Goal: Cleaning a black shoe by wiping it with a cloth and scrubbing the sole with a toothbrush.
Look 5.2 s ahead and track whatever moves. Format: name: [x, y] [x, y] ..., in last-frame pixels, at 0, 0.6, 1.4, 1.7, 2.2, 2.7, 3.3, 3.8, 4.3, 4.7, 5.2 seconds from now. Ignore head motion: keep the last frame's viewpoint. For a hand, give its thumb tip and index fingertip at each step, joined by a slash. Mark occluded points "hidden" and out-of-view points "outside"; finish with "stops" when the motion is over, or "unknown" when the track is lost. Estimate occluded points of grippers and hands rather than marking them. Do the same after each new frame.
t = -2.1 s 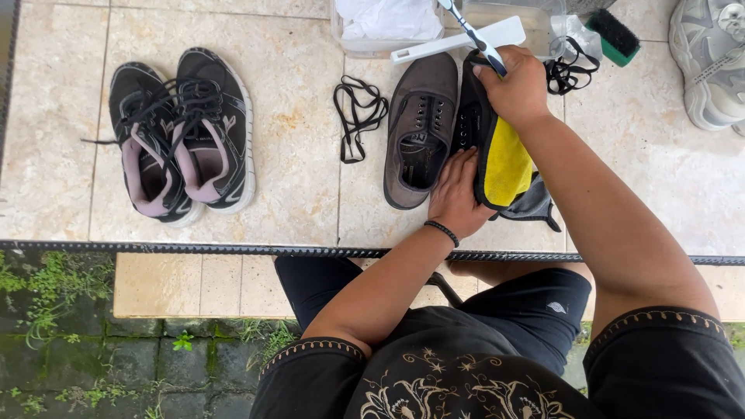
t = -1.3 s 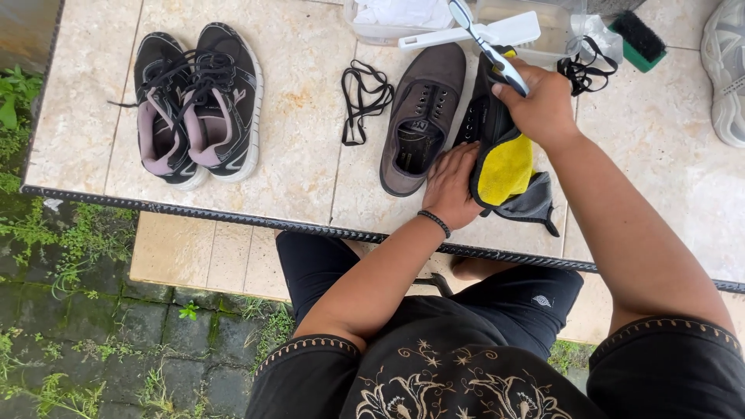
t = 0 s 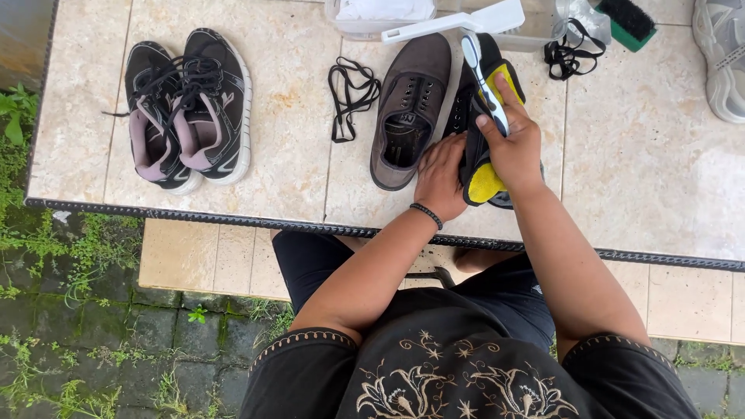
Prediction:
black canvas shoe: [469, 105] [477, 105] [481, 119] [481, 115] [482, 118] [482, 117] [482, 117] [485, 119] [488, 124] [476, 120] [497, 143]
yellow and gray cloth: [484, 157] [493, 161] [498, 175] [509, 170] [515, 176] [518, 178] [524, 178] [524, 182] [514, 183] [526, 181] [534, 175]
white and blue toothbrush: [484, 84] [500, 142] [535, 157] [483, 165] [484, 184] [478, 189] [509, 173] [492, 184] [591, 156] [647, 152] [582, 149]
left hand: [481, 176]/[471, 138] [480, 170]/[471, 140] [464, 161]/[470, 139] [462, 161]/[469, 140] [465, 163]/[470, 141] [463, 163]/[469, 141] [468, 168]/[466, 136] [482, 168]/[471, 171] [483, 135]/[483, 143] [452, 119]/[463, 106] [471, 151]/[482, 139]
right hand: [481, 116]/[483, 129] [486, 171]/[485, 155] [505, 188]/[497, 175] [476, 190]/[476, 175] [475, 206]/[471, 196] [479, 213]/[472, 204] [493, 208]/[486, 195] [487, 212]/[481, 207] [539, 196]/[533, 188] [576, 183]/[600, 162] [529, 183]/[539, 152]

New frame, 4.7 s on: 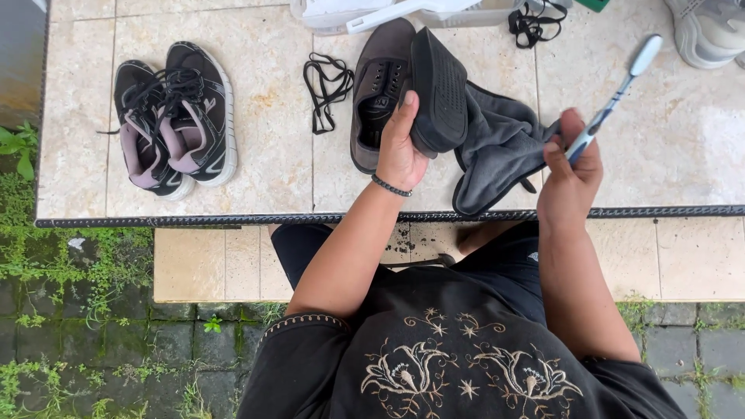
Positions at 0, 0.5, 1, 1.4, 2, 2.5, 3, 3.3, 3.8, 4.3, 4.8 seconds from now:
black canvas shoe: [438, 91] [464, 112] [453, 99] [456, 102] [443, 95] [446, 96] [447, 97] [445, 93] [447, 96] stops
white and blue toothbrush: [610, 102] [543, 106] [515, 87] [512, 127] [465, 183] [461, 129] [467, 179] [455, 134] [456, 172] [457, 192] [459, 178]
left hand: [414, 92]/[424, 79] [440, 123]/[450, 111] [473, 176]/[423, 117] [464, 179]/[430, 126] [464, 169]/[418, 115] [464, 173]/[423, 116] [464, 175]/[425, 117] [463, 174]/[423, 117] [464, 176]/[426, 117] [467, 173]/[428, 117] [470, 181]/[428, 117]
right hand: [547, 143]/[567, 118] [498, 147]/[503, 115] [476, 132]/[477, 103] [510, 163]/[490, 149] [490, 203]/[480, 186] [484, 147]/[476, 132] [483, 207]/[474, 181] [472, 162]/[463, 134] [470, 201]/[463, 172] [470, 226]/[464, 195] [473, 207]/[470, 181]

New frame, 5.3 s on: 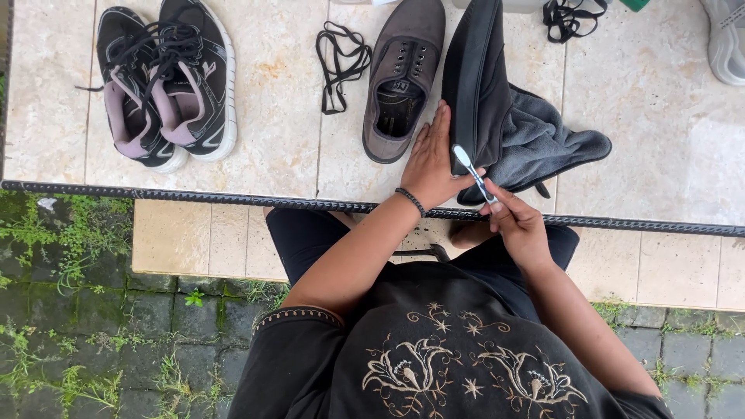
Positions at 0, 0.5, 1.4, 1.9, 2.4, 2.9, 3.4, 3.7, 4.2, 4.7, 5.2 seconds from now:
white and blue toothbrush: [478, 180] [484, 185] [471, 175] [472, 177] [475, 188] [477, 179] [478, 145] [480, 180] [469, 134] [471, 140] [476, 169]
right hand: [495, 204]/[489, 182] [501, 206]/[497, 185] [489, 197]/[484, 178] [487, 199]/[483, 180] [491, 209]/[487, 189] [490, 205]/[487, 183] [496, 173]/[492, 150] [489, 209]/[484, 179] [482, 168]/[475, 139] [488, 176]/[481, 145] [490, 204]/[485, 173]

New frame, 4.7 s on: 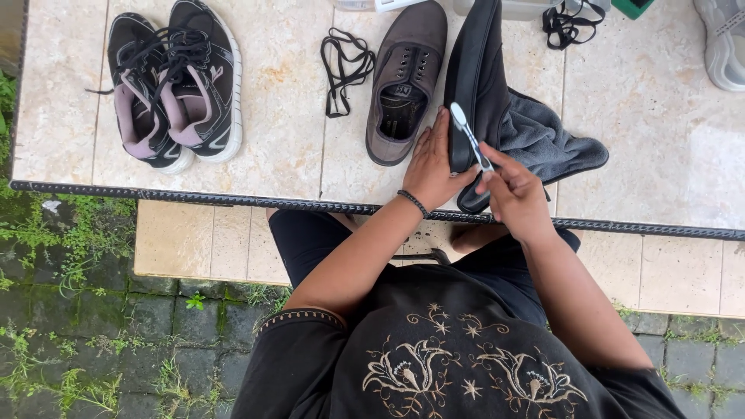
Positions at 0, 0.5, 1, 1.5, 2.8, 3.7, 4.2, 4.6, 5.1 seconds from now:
white and blue toothbrush: [474, 142] [479, 171] [488, 97] [494, 126] [486, 134] [494, 95] [493, 123] [487, 120] [489, 96]
left hand: [478, 171]/[447, 111] [478, 173]/[447, 111] [478, 169]/[444, 106] [489, 132]/[460, 62] [488, 131]/[451, 69] stops
right hand: [491, 177]/[483, 148] [493, 205]/[487, 174] [501, 124]/[495, 99] [510, 154]/[505, 131] [504, 163]/[498, 139] [512, 124]/[507, 100] [509, 152]/[506, 128] [503, 151]/[499, 126] [504, 128]/[502, 103]

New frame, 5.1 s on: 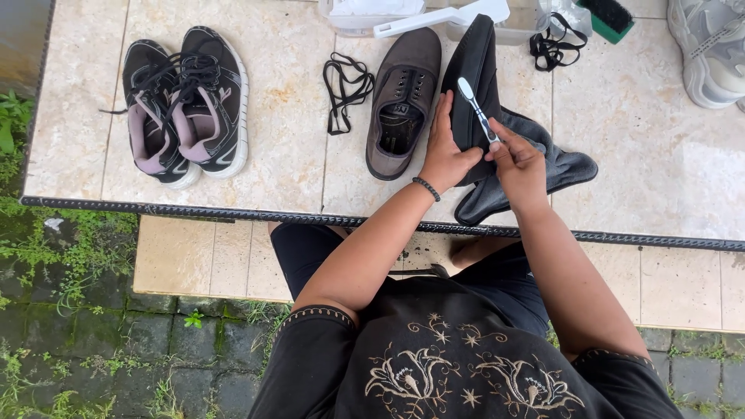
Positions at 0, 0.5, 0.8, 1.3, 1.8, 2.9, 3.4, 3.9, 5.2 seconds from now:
white and blue toothbrush: [481, 114] [480, 132] [480, 109] [491, 102] [487, 141] [492, 84] [485, 125] [486, 108] [487, 81]
right hand: [497, 143]/[494, 120] [497, 157]/[494, 135] [496, 141]/[493, 118] [505, 132]/[503, 109] [498, 170]/[498, 147] [505, 117]/[505, 93] [498, 159]/[497, 137] [499, 142]/[496, 117] [505, 110]/[500, 88]

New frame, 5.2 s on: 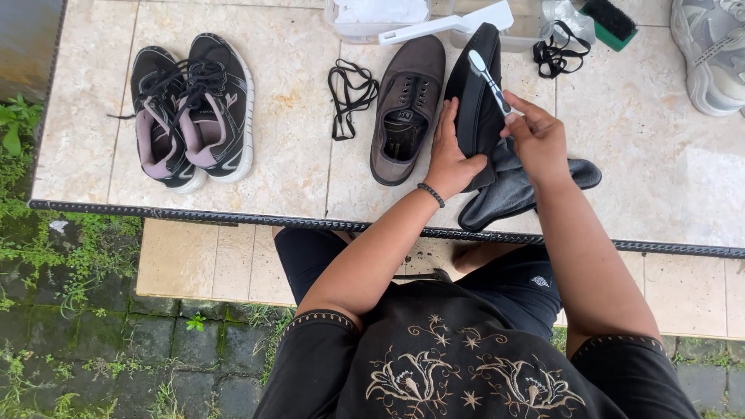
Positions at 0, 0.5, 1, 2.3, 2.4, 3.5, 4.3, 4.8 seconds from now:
white and blue toothbrush: [494, 87] [482, 134] [484, 132] [499, 80] [505, 54] [487, 99] [497, 99] [494, 80]
left hand: [481, 155]/[455, 95] [482, 156]/[453, 96] [481, 202]/[450, 153] [477, 119]/[457, 74] [478, 119]/[459, 74] [472, 117]/[455, 75] stops
right hand: [511, 117]/[506, 95] [499, 162]/[492, 142] [500, 160]/[496, 141] [520, 105]/[512, 88] [528, 76]/[521, 59] [511, 126]/[499, 107] [515, 127]/[508, 107] [513, 111]/[504, 92]

